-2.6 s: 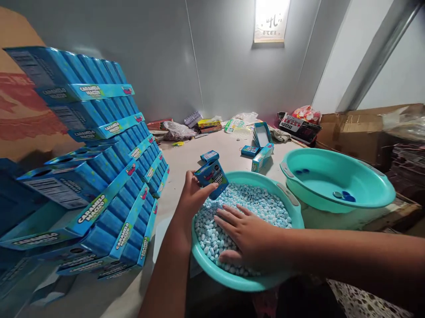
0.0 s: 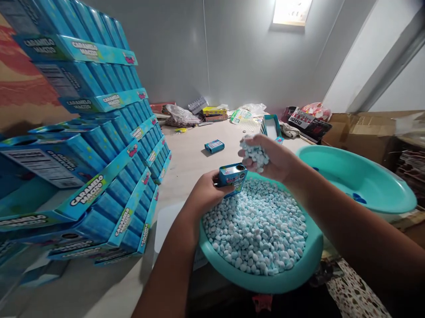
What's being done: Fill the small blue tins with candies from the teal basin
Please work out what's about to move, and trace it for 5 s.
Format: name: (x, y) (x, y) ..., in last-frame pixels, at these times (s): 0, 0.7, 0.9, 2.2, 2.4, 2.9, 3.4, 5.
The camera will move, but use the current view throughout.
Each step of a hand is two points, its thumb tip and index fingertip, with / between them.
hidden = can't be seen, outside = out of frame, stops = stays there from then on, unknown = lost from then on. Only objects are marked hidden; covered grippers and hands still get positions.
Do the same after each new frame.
right hand: (244, 144)/(245, 145) (248, 139)/(248, 142) (247, 140)/(248, 143) (250, 143)/(252, 148) (250, 145)/(250, 147) (248, 140)/(245, 154) (236, 162)/(233, 165) (262, 183)/(263, 185)

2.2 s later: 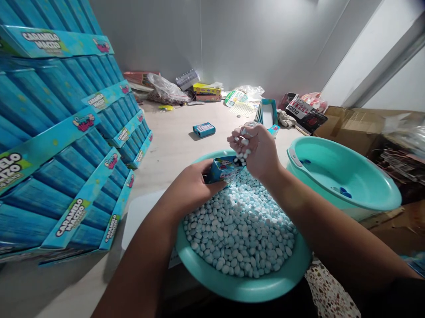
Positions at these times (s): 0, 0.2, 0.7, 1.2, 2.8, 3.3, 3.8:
left hand: (229, 183)/(227, 170) (228, 183)/(227, 169) (229, 182)/(228, 169) (229, 173)/(216, 167) (222, 178)/(222, 168) (228, 181)/(225, 170) (232, 184)/(224, 169)
right hand: (246, 125)/(246, 132) (245, 127)/(245, 131) (244, 120)/(238, 138) (226, 149)/(222, 151) (252, 173)/(253, 175) unknown

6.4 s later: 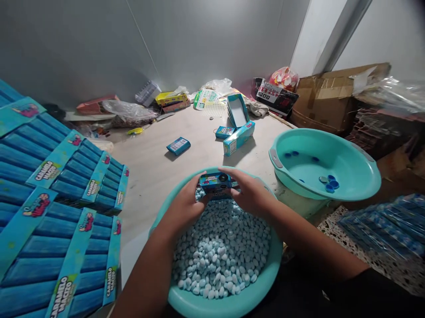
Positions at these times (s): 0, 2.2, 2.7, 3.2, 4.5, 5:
small blue candy tin: (216, 185) (113, 270) stops
small blue candy tin: (178, 146) (177, 151) (197, 160) hidden (175, 193) (189, 190)
right hand: (227, 190)/(218, 169) (181, 165)/(173, 151) (204, 166)/(191, 163) unknown

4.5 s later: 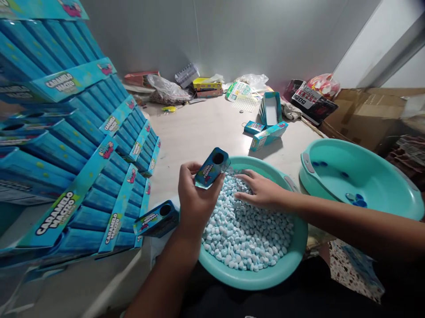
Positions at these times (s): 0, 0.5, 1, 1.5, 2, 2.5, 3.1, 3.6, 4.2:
small blue candy tin: (212, 169) (223, 169) (230, 172) (224, 169) (227, 176) (241, 186) (251, 167) (245, 173) (243, 172)
handful of pale blue candies: hidden hidden hidden (235, 192) (257, 170) (254, 157) (266, 149) (265, 154) (264, 154)
left hand: (225, 175)/(205, 168) (231, 176)/(216, 164) (230, 179)/(222, 167) (227, 178)/(216, 165) (234, 186)/(224, 171) (241, 195)/(240, 178) (244, 175)/(247, 163) (241, 180)/(243, 170) (241, 179)/(245, 166)
right hand: (235, 197)/(233, 180) (232, 214)/(231, 192) unknown

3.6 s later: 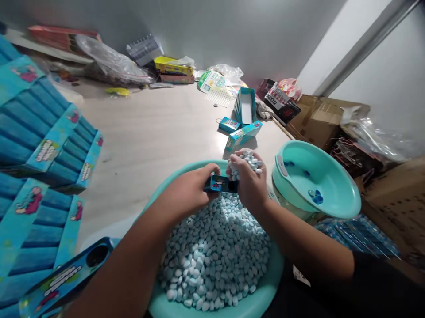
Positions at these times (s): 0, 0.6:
right hand: (234, 156)/(238, 156) (228, 161)/(231, 162)

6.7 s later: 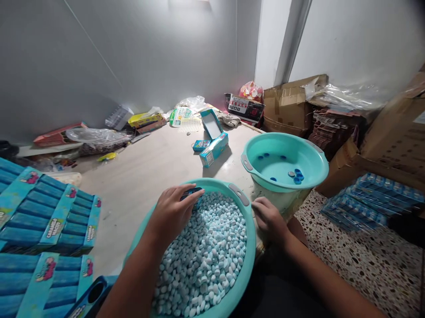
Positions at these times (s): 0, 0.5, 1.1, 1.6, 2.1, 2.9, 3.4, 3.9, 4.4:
small blue candy tin: (191, 193) (192, 200) (188, 201) (188, 200) (189, 199) (193, 202) stops
left hand: (195, 201)/(204, 194) (194, 203)/(196, 188) (192, 207)/(195, 192) (191, 208)/(193, 193) (190, 207)/(191, 191) outside (174, 281)/(181, 262) (161, 282)/(170, 284) (148, 269)/(159, 262)
right hand: (256, 211)/(251, 210) (214, 246)/(208, 240) (200, 196)/(199, 200) (202, 197)/(193, 199) (202, 199)/(196, 191) (203, 211)/(201, 191) (206, 225)/(208, 219) (205, 229)/(206, 220) (205, 229)/(206, 221)

